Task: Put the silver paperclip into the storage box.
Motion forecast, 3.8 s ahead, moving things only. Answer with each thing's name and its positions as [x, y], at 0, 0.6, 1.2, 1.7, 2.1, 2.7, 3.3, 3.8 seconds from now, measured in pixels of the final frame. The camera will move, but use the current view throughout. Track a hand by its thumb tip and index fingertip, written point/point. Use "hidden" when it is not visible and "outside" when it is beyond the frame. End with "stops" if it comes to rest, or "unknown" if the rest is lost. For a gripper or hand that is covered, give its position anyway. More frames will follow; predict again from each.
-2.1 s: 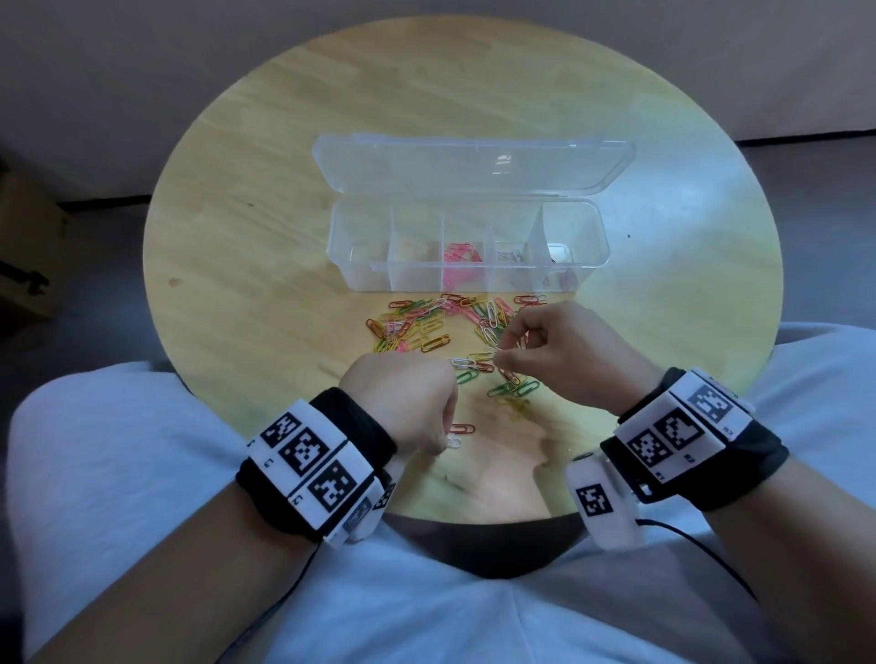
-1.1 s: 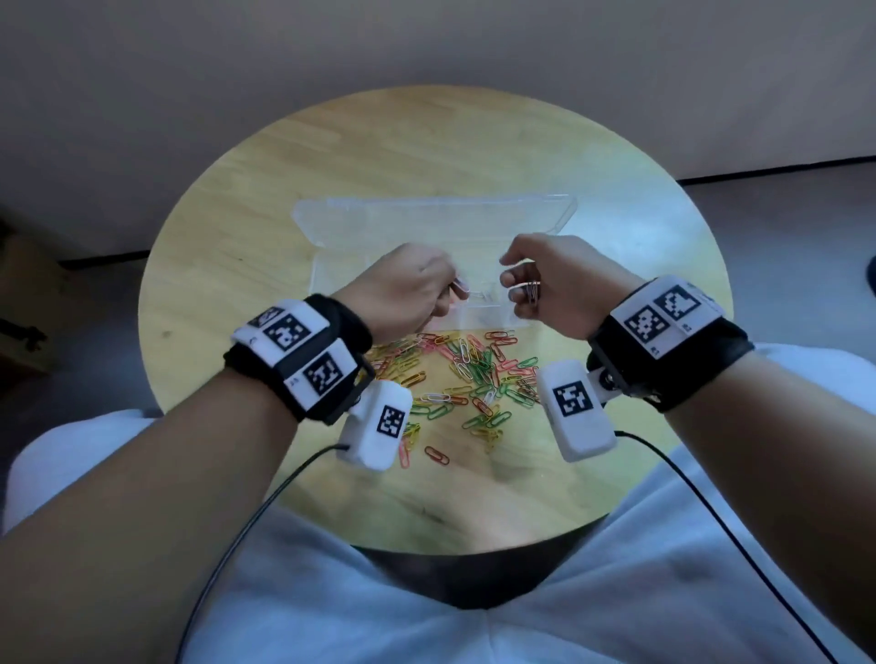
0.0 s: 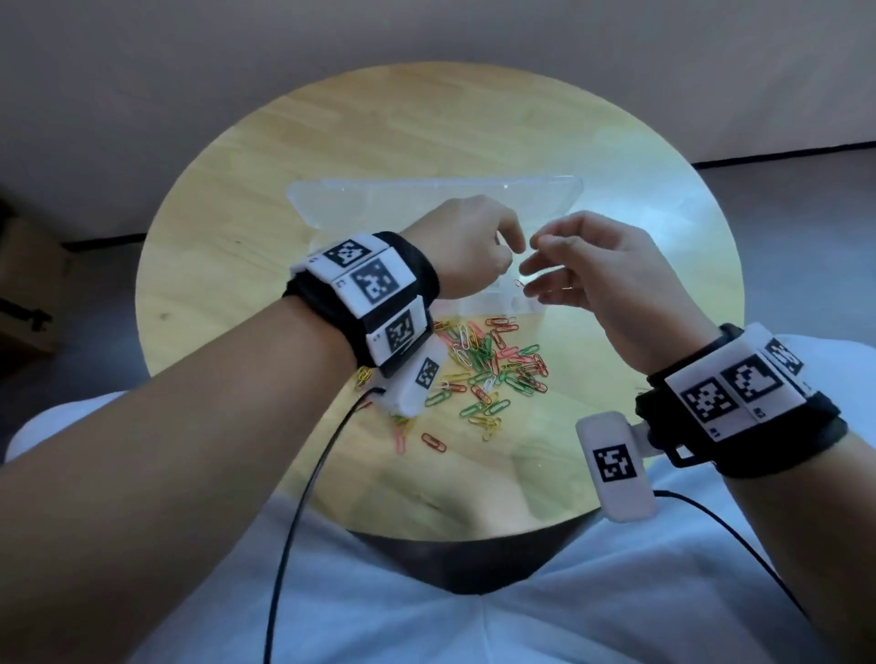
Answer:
silver paperclip: hidden hidden hidden [368, 400] [372, 404] [390, 385] hidden hidden
left hand: [502, 246]/[525, 246] [444, 390]/[449, 378] [418, 357]/[435, 351] [369, 345]/[379, 365] [365, 394]/[372, 391] [390, 385]/[383, 386] [420, 303]/[390, 350] [433, 259]/[448, 294]
right hand: [542, 240]/[532, 246] [494, 384]/[480, 381] [483, 384]/[485, 392] [501, 327]/[483, 338] [450, 336]/[455, 334] [477, 336]/[471, 343] [532, 295]/[525, 282] [470, 205]/[467, 217]

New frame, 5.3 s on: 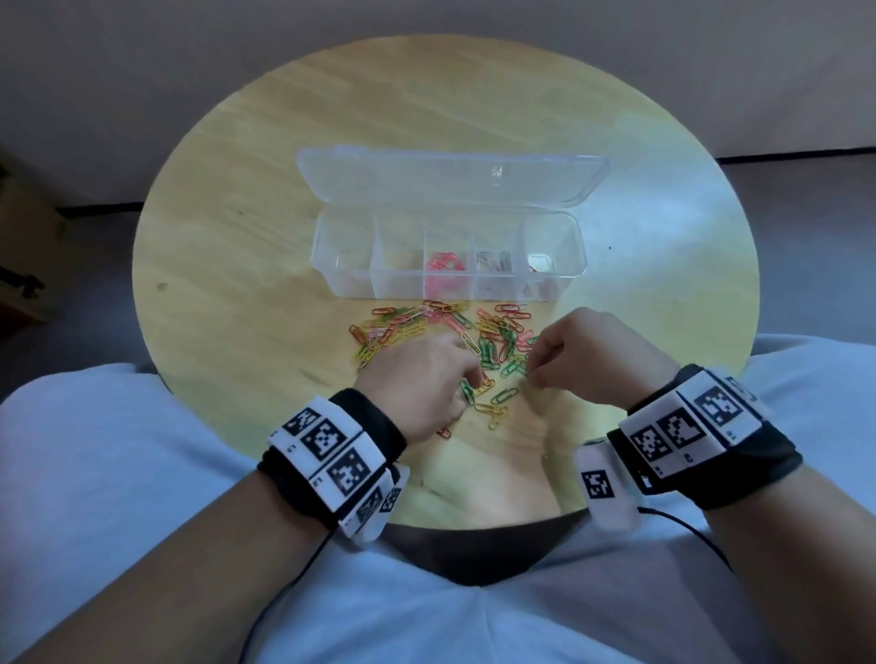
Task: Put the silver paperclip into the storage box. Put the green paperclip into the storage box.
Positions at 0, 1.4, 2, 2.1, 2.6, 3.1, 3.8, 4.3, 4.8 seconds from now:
left hand: [465, 396]/[480, 387] [418, 340]/[405, 369] [445, 380]/[437, 380] [444, 364]/[431, 375] [430, 321]/[437, 356] [370, 229]/[381, 257] [409, 212]/[422, 229] [426, 340]/[433, 337] [432, 368]/[433, 358]
right hand: [534, 378]/[530, 377] [525, 344]/[528, 365] [509, 396]/[506, 396] [508, 393]/[512, 399] [544, 361]/[553, 340] [448, 239]/[428, 227] [473, 219]/[461, 203] [481, 383]/[470, 379] [466, 393]/[458, 389]

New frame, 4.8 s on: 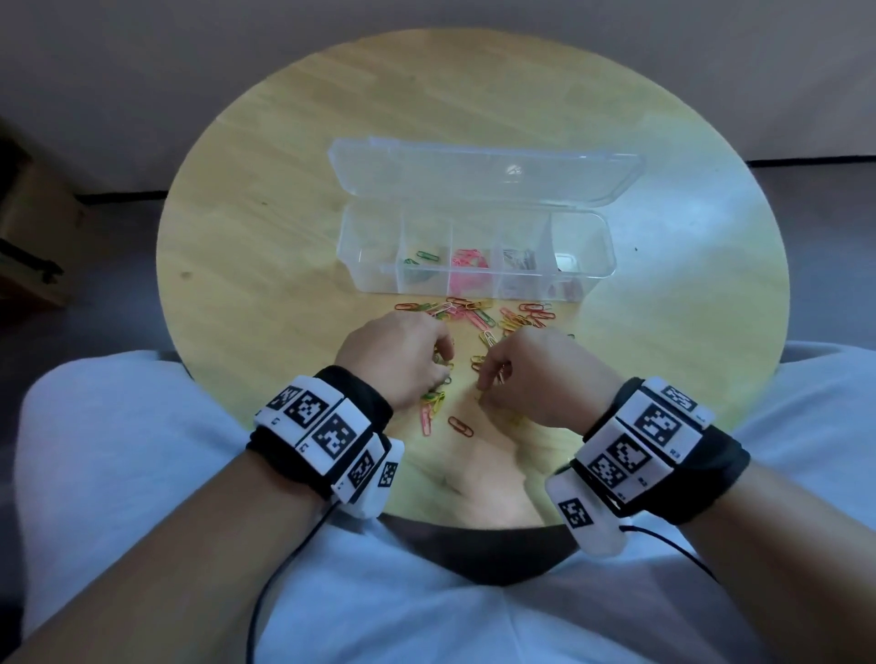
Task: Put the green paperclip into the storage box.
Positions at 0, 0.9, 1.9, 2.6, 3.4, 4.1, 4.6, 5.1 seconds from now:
bunch of yellow paperclips: hidden hidden [441, 398] [440, 343] [353, 228] hidden hidden hidden
left hand: [451, 365]/[452, 356] [443, 355]/[447, 368] [428, 396]/[425, 405] [434, 328]/[405, 351] [353, 216]/[348, 231] [310, 212]/[331, 237] [328, 231]/[369, 222] [350, 244]/[408, 199]
right hand: [485, 392]/[477, 388] [537, 354]/[524, 366] [493, 411]/[505, 402] [532, 307]/[574, 327] [429, 264]/[464, 289] [335, 163]/[356, 201] [437, 211]/[425, 214] [508, 276]/[488, 280]

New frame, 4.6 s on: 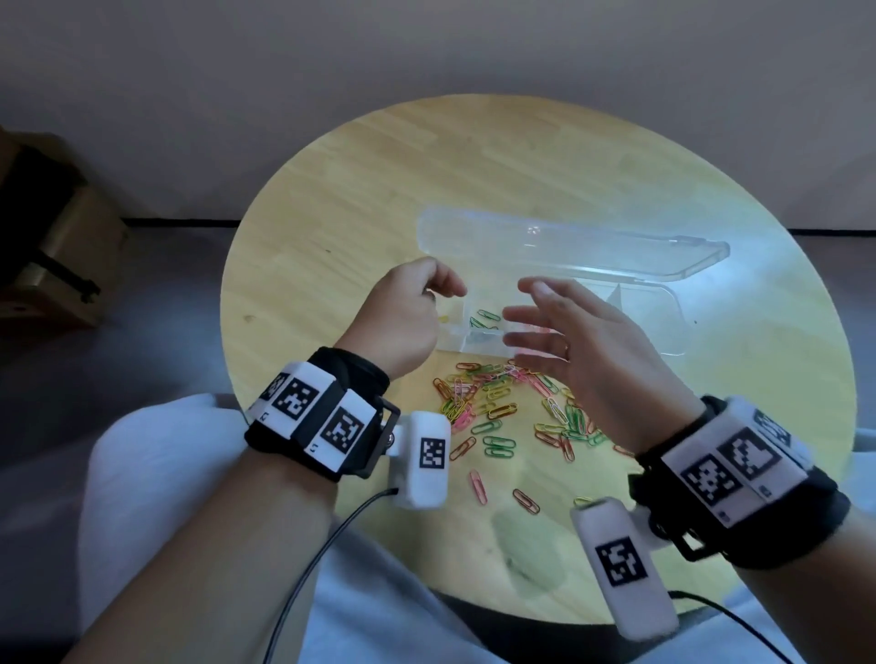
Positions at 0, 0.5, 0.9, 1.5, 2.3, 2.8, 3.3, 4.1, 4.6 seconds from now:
left hand: [414, 294]/[456, 289] [432, 307]/[494, 267] [466, 334]/[501, 335] [520, 442]/[536, 429] [523, 455]/[520, 458] [500, 408]/[524, 407] [473, 408]/[491, 430] [457, 451]/[452, 450] [499, 400]/[476, 421]
right hand: [535, 287]/[515, 286] [599, 355]/[577, 357] [589, 387]/[579, 390] [563, 448]/[576, 453] [553, 472]/[585, 472] [618, 455]/[619, 437] [509, 501]/[516, 479] [561, 458]/[570, 456] [593, 417]/[621, 425]

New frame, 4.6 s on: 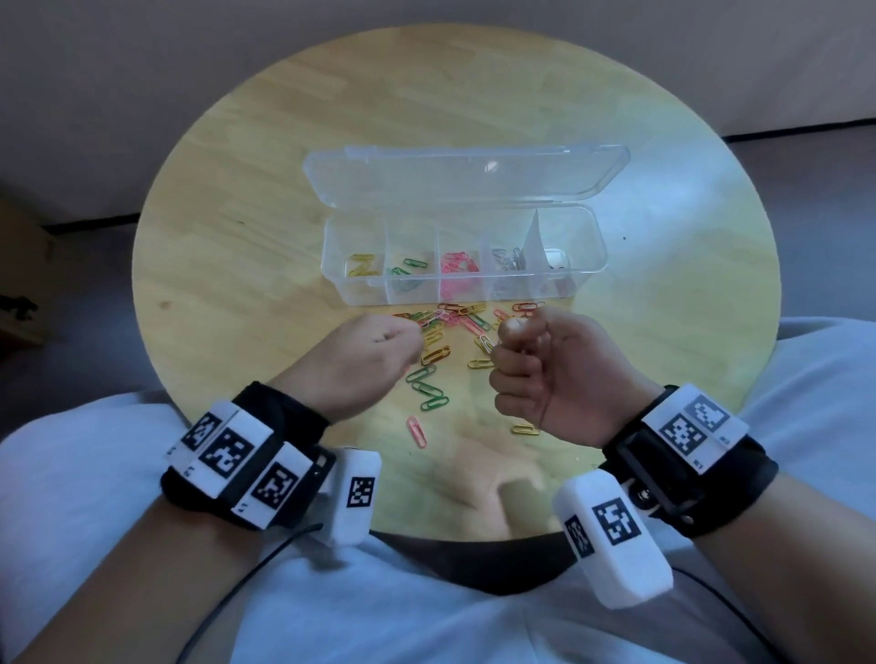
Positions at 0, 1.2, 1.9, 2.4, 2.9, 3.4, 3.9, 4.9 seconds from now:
left hand: [418, 340]/[396, 364] [548, 216]/[541, 244] [595, 258]/[592, 254] [567, 373]/[572, 372] [515, 353]/[537, 339] [503, 345]/[506, 362] [527, 342]/[517, 336] [471, 291]/[460, 308]
right hand: [514, 341]/[539, 344] [623, 179]/[621, 175] [588, 331]/[594, 338] [595, 347]/[587, 347] [598, 330]/[588, 322] [570, 321]/[578, 344] [560, 365]/[571, 356] [579, 309]/[600, 311]

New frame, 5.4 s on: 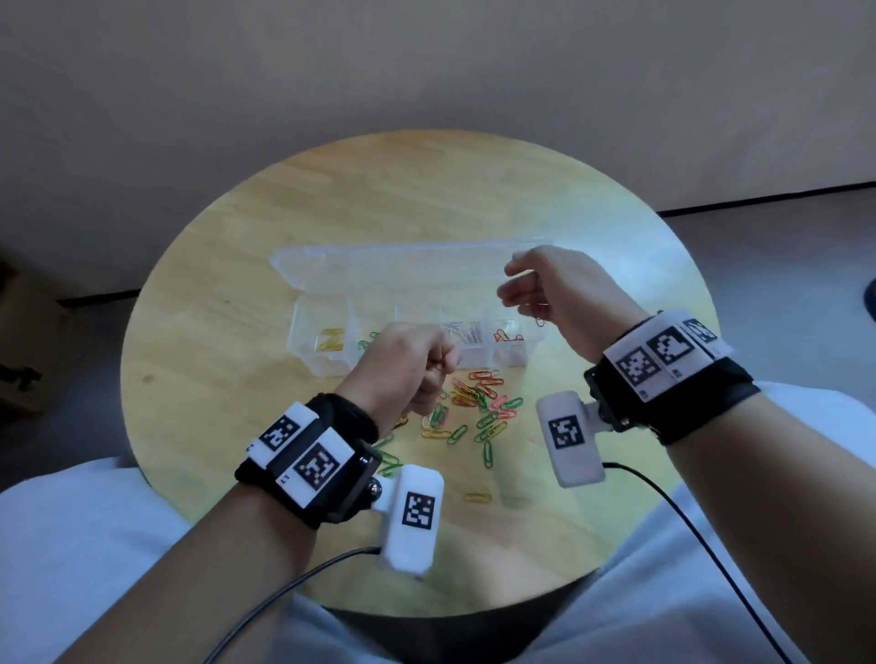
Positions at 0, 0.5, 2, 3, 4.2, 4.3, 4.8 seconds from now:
left hand: [435, 350]/[448, 366] [520, 292]/[539, 310] [463, 443]/[459, 442] [424, 406]/[417, 413] [338, 304]/[325, 322] [326, 291]/[320, 308] [338, 292]/[352, 320]
right hand: [516, 260]/[503, 275] [601, 277]/[582, 286] [481, 459]/[495, 452] [488, 409]/[480, 408] [442, 346]/[430, 351] [418, 322]/[401, 323] [347, 254]/[351, 274]

